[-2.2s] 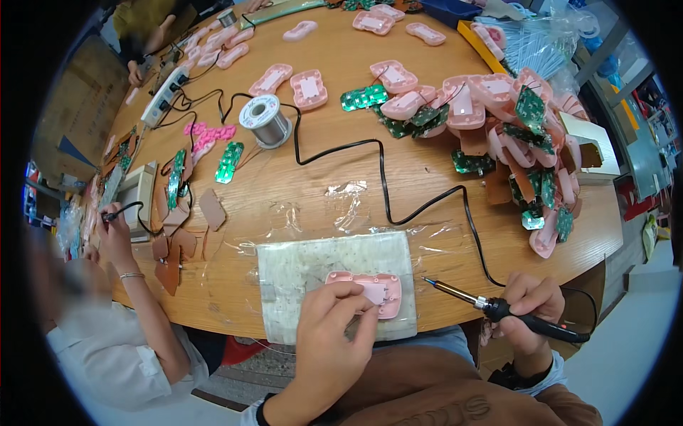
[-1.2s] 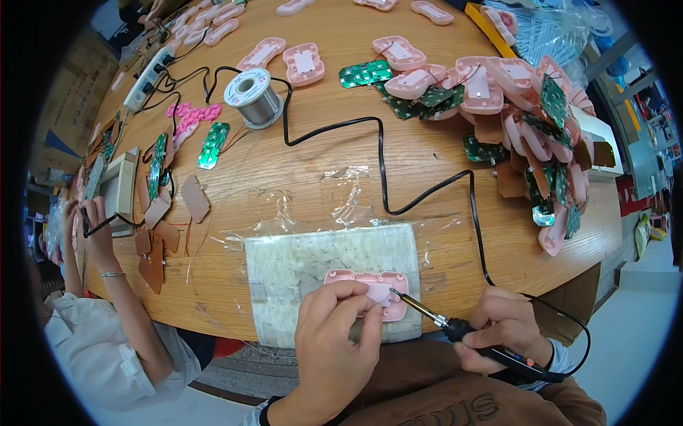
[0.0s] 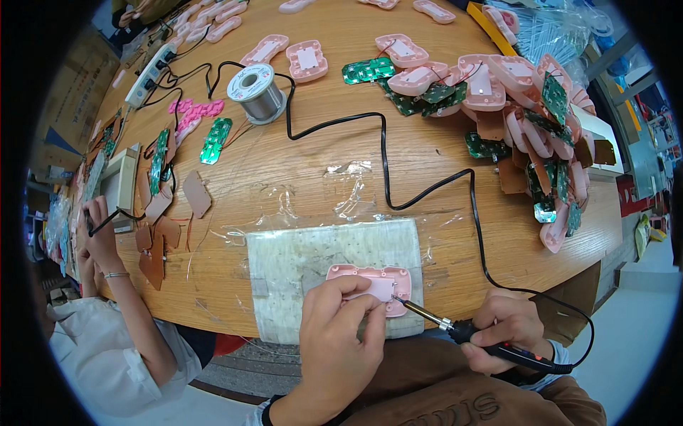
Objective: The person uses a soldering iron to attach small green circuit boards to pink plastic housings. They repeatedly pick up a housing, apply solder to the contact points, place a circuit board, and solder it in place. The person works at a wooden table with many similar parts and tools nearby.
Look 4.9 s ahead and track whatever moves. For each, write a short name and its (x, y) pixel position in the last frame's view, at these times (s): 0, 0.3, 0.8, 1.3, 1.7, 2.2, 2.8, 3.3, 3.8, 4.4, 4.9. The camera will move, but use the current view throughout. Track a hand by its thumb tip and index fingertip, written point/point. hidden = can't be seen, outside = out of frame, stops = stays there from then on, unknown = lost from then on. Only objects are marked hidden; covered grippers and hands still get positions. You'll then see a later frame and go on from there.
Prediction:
black soldering iron: (478, 337) (475, 345) (490, 337) (510, 310) (502, 307) (523, 242) (524, 260) (525, 248) (510, 303) (477, 337) (490, 331)
green and brown circuit board with wires: (196, 194) (196, 194) (196, 194) (196, 194) (202, 187) (278, 246) (436, 296) (381, 338) (354, 348) (358, 331) (361, 330)
thin solder wire strand: (386, 301) (387, 301) (348, 285) (295, 311) (295, 311) hidden hidden hidden hidden hidden hidden
left hand: (378, 312)/(373, 304) (377, 311)/(374, 303) (340, 297)/(334, 291) (239, 200)/(227, 188) (202, 184)/(184, 185) (286, 273)/(291, 240) (404, 327)/(389, 293) (434, 311)/(431, 298) (377, 330)/(373, 325) (375, 310)/(371, 306) (380, 312)/(374, 306)
right hand: (458, 350)/(477, 340) (454, 356)/(467, 352) (469, 351)/(484, 343) (495, 326)/(516, 313) (488, 321)/(508, 308) (481, 293)/(503, 252) (457, 310)/(504, 272) (471, 292)/(507, 254) (488, 336)/(519, 292) (459, 351)/(476, 338) (471, 345)/(489, 332)

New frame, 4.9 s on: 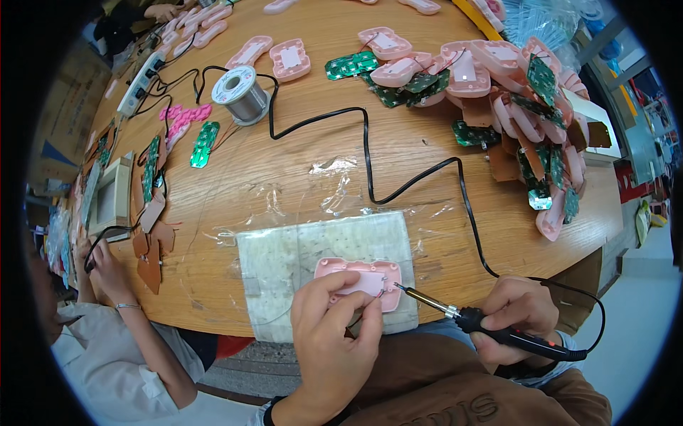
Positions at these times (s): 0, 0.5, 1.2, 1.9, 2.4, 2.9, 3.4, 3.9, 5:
black soldering iron: (486, 325) (474, 329) (485, 322) (475, 316) (481, 316) (498, 311) (535, 301) (564, 272) (540, 277)
pink plastic housing: (357, 283) (358, 284) (358, 282) (366, 282) (368, 281) (367, 284) (377, 285) (413, 45) (417, 53)
pink plastic housing: (289, 60) (289, 60) (289, 60) (289, 60) (289, 60) (289, 60) (289, 60) (289, 60) (373, 285)
green and brown circuit board with wires: (353, 327) (352, 326) (350, 323) hidden hidden hidden hidden (426, 83) (423, 70)
left hand: (372, 307)/(365, 302) (370, 307)/(365, 303) (370, 305)/(364, 300) (372, 294)/(368, 292) (371, 293)/(369, 293) (371, 290)/(365, 291) (383, 314)/(367, 255) (419, 45)/(384, 60) (384, 276)/(338, 262)
right hand: (466, 340)/(484, 325) (459, 339)/(476, 327) (467, 335)/(489, 321) (457, 328)/(475, 314) (462, 326)/(482, 313) (480, 326)/(504, 306) (535, 318)/(558, 292) (578, 286)/(581, 264) (551, 292)/(562, 267)

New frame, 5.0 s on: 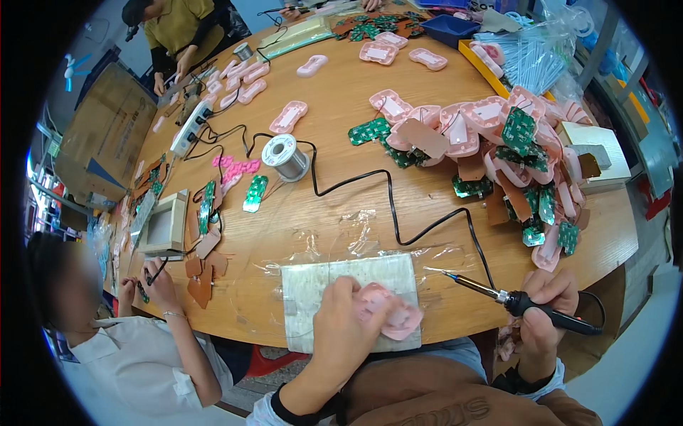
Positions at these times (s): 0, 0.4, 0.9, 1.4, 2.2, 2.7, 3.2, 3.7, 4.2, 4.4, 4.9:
black soldering iron: (520, 304) (519, 309) (514, 305) (491, 314) (468, 329) (478, 329) (472, 337) (496, 319) (499, 307) (492, 304) (476, 271)
green and brown circuit board with wires: (255, 193) (255, 193) (255, 193) (255, 193) (255, 193) (255, 193) (255, 193) (255, 193) (255, 193) (258, 192) (320, 276)
thin solder wire strand: hidden hidden (331, 262) (396, 310) (397, 307) (398, 310) (400, 312) (361, 313) (318, 311) stops
left hand: (395, 304)/(359, 292) (394, 333)/(384, 294) (339, 269)/(333, 259) (388, 315)/(384, 313) (384, 316)/(382, 315) (386, 318)/(384, 317) (389, 322)/(387, 319) (297, 252)/(293, 251) (232, 196)/(226, 199) (261, 200)/(241, 205) (320, 298)/(301, 292)
right hand: (527, 315)/(543, 294) (522, 319)/(540, 300) (518, 317)/(538, 297) (485, 330)/(505, 308) (453, 340)/(463, 329) (463, 340)/(476, 329) (457, 347)/(469, 337) (483, 334)/(499, 320) (488, 316)/(506, 304) (482, 316)/(499, 303) (451, 310)/(457, 273)

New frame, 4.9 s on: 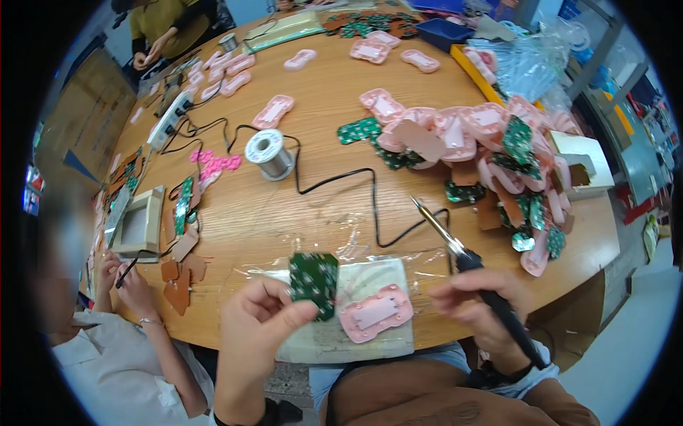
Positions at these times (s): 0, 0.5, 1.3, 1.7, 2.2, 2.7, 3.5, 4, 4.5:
black soldering iron: (477, 277) (476, 294) (487, 325) (469, 338) (473, 335) (474, 333) (473, 336) (470, 335) (480, 330)
green and brown circuit board with wires: (314, 284) (381, 321) hidden hidden hidden hidden hidden hidden hidden
left hand: (312, 307)/(290, 301) (379, 347)/(337, 294) (389, 323)/(386, 319) (387, 320)/(384, 315) (385, 320)/(384, 315) (387, 319)/(384, 316) (386, 318)/(382, 316) stops
right hand: (453, 316)/(457, 279) (427, 331)/(457, 305) (471, 341)/(496, 314) (455, 348)/(469, 334) (457, 346)/(470, 334) (459, 345)/(473, 332) (457, 346)/(470, 335) (457, 343)/(470, 332) (465, 338)/(480, 325)

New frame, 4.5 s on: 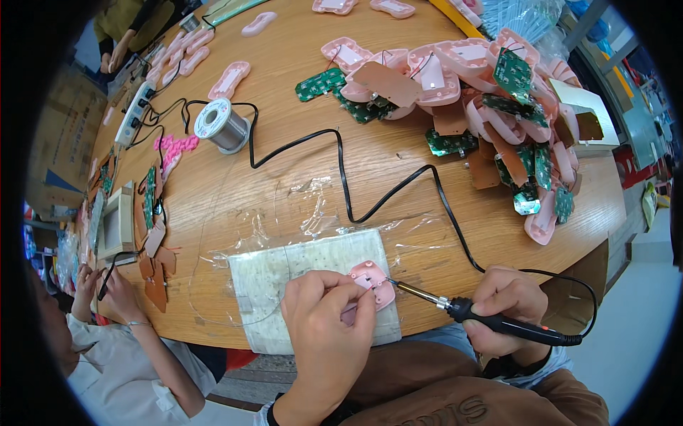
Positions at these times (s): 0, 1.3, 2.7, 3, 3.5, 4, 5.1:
black soldering iron: (478, 316) (457, 314) (557, 285) (567, 272) (544, 237) (557, 222) (522, 280)
pink plastic housing: (361, 290) (362, 288) (387, 214) (405, 31) (396, 46) stops
pink plastic housing: (229, 81) (229, 81) (229, 81) (229, 81) (236, 80) (312, 172) (350, 298)
green and brown circuit board with wires: hidden hidden (361, 282) (376, 186) (392, 56) stops
thin solder wire strand: (275, 306) (275, 306) hidden hidden hidden hidden (368, 297)
left hand: (362, 299)/(357, 297) (362, 289)/(354, 291) (405, 245)/(358, 184) (435, 45)/(387, 49) (246, 81)/(228, 77) (313, 201)/(316, 157) (358, 312)/(355, 304)
right hand: (461, 325)/(478, 311) (442, 325)/(454, 314) (550, 312)/(578, 283) (574, 294)/(587, 267) (550, 252)/(565, 238) (563, 237)/(574, 223) (519, 295)/(543, 274)

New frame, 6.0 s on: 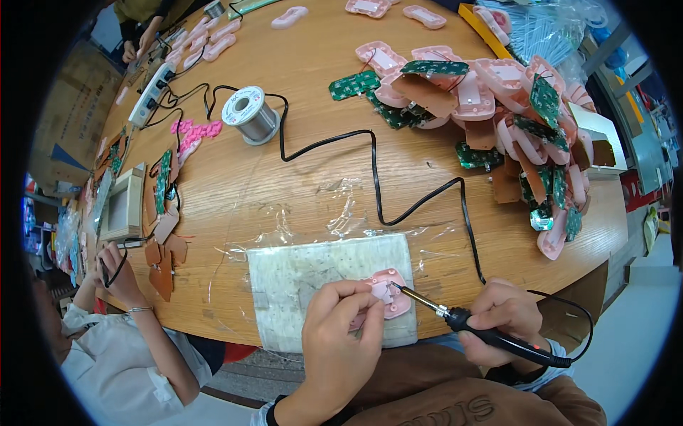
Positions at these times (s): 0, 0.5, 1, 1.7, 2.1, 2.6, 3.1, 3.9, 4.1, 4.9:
black soldering iron: (475, 326) (470, 330) (474, 331) (497, 317) (482, 325) (498, 318) (507, 298) (506, 307) (527, 292) (502, 268)
green and brown circuit board with wires: (165, 226) (165, 226) (165, 226) (165, 226) (165, 226) (165, 226) (165, 226) (161, 200) (204, 224) (374, 319)
thin solder wire strand: (384, 298) (385, 298) (386, 296) (388, 301) (390, 300) (346, 281) (290, 324) (290, 324) (290, 324) hidden
left hand: (374, 306)/(371, 299) (378, 309)/(375, 304) (380, 305)/(377, 301) (383, 310)/(378, 308) (383, 312)/(381, 312) (345, 290)/(339, 283) (184, 242)/(177, 234) (155, 211)/(156, 209) (191, 242)/(197, 234) (373, 330)/(365, 294)
right hand: (457, 335)/(473, 324) (454, 339)/(468, 330) (456, 343)/(468, 332) (479, 341)/(502, 305) (464, 343)/(477, 321) (479, 337)/(497, 316) (493, 312)/(514, 292) (495, 323)/(518, 297) (564, 352)/(520, 262) (436, 306)/(486, 265)

